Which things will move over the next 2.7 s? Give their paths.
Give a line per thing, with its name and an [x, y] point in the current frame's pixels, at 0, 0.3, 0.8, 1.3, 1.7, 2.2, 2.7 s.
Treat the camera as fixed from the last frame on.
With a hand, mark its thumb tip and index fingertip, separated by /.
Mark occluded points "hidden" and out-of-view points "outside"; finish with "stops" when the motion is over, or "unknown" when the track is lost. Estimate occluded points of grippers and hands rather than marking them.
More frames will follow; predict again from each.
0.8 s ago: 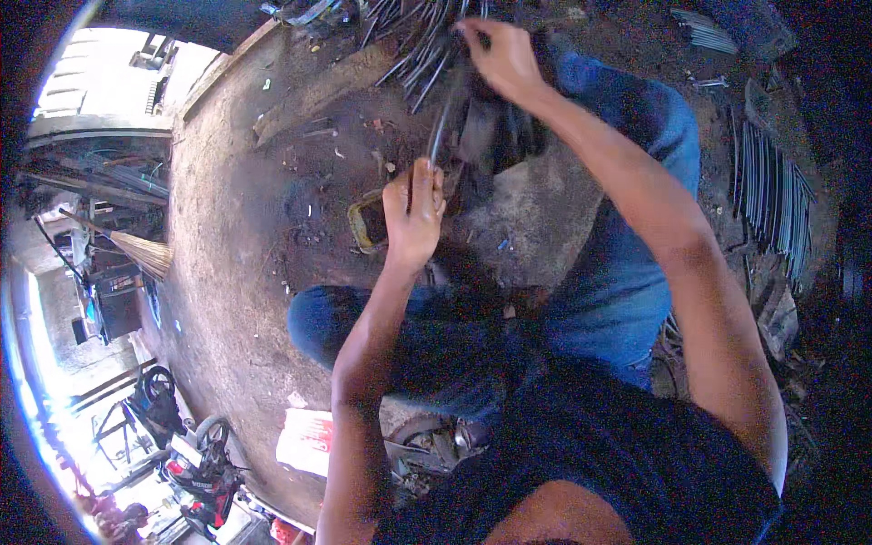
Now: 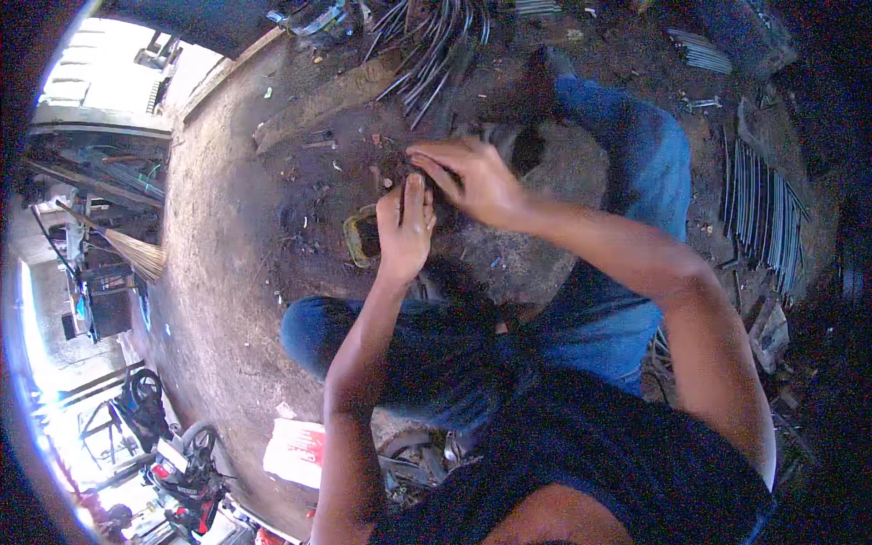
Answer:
thin metal rod: [413, 168] [418, 169] [463, 131] [446, 132] [427, 119] [468, 120] [449, 137]
left hand: [415, 174]/[430, 197] [427, 176]/[434, 195] [459, 153]/[467, 183] [430, 157]/[448, 170] [413, 150]/[434, 164] [440, 154]/[453, 177] [426, 158]/[439, 175]
right hand: [428, 138]/[423, 125] [431, 147]/[424, 133] [468, 93]/[467, 83] [454, 104]/[453, 88] [430, 81]/[435, 73] [476, 86]/[481, 83] [462, 105]/[470, 103]

